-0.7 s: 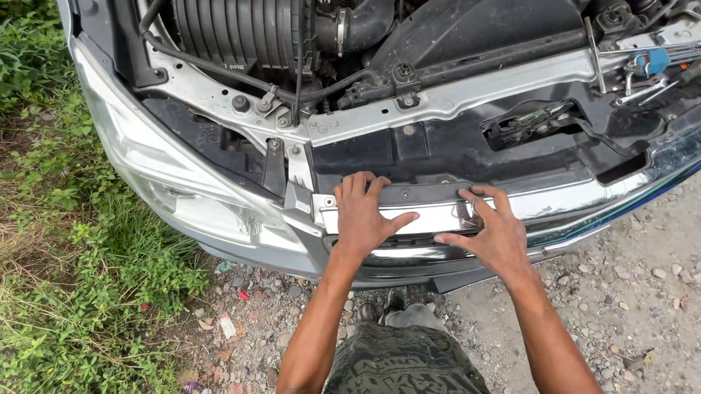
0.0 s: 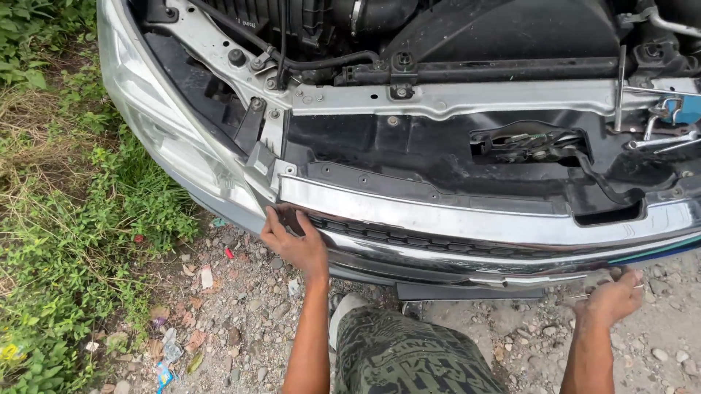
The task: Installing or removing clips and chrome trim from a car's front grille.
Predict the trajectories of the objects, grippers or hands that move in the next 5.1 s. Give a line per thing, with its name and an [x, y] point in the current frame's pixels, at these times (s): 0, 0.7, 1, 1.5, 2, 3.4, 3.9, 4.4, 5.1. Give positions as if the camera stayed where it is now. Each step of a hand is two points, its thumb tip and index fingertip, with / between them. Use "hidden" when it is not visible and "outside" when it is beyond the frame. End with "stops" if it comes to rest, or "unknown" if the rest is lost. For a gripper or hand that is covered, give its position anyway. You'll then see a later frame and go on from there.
chrome front grille: [524, 239] [529, 244] [532, 248] [525, 242] [519, 242] [501, 254] [505, 254] [512, 260] [510, 281]
left hand: [301, 214]/[268, 207] [299, 216]/[279, 199] [303, 219]/[282, 207] [407, 242]/[389, 208] [461, 256]/[446, 214] [477, 266]/[473, 227] [490, 268]/[489, 227] [449, 277]/[432, 231] [332, 245]/[272, 202]
right hand: [635, 272]/[615, 262] [634, 247]/[635, 246] [635, 246]/[629, 256] [621, 244]/[653, 244] [550, 253]/[577, 218] [551, 259]/[563, 224] [558, 260]/[568, 230] [524, 267]/[538, 227] [437, 274]/[459, 232]

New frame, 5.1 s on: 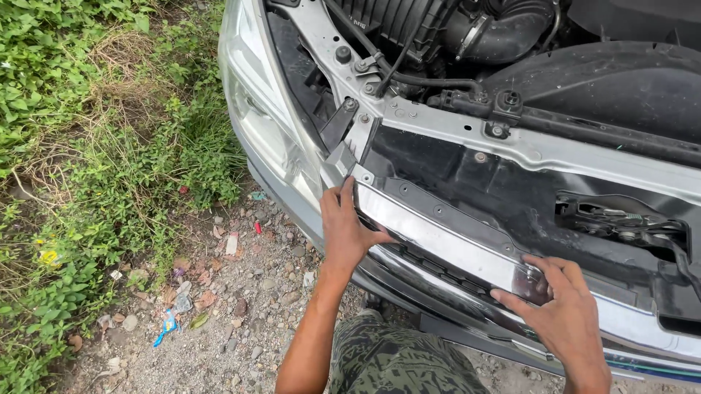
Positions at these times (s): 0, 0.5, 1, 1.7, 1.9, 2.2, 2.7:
chrome front grille: [578, 323] [554, 318] [567, 316] [562, 318] [552, 311] [549, 302] [545, 301]
left hand: [392, 237]/[350, 178] [377, 236]/[340, 180] [366, 229]/[333, 207] [338, 195]/[336, 172] [361, 171]/[355, 146] [358, 156]/[356, 152] [355, 224]/[329, 204]
right hand: [493, 295]/[526, 260] [458, 286]/[496, 255] [485, 289]/[517, 260] [447, 282]/[484, 229] [407, 254]/[444, 195] [416, 218]/[452, 202] [412, 223]/[447, 216]

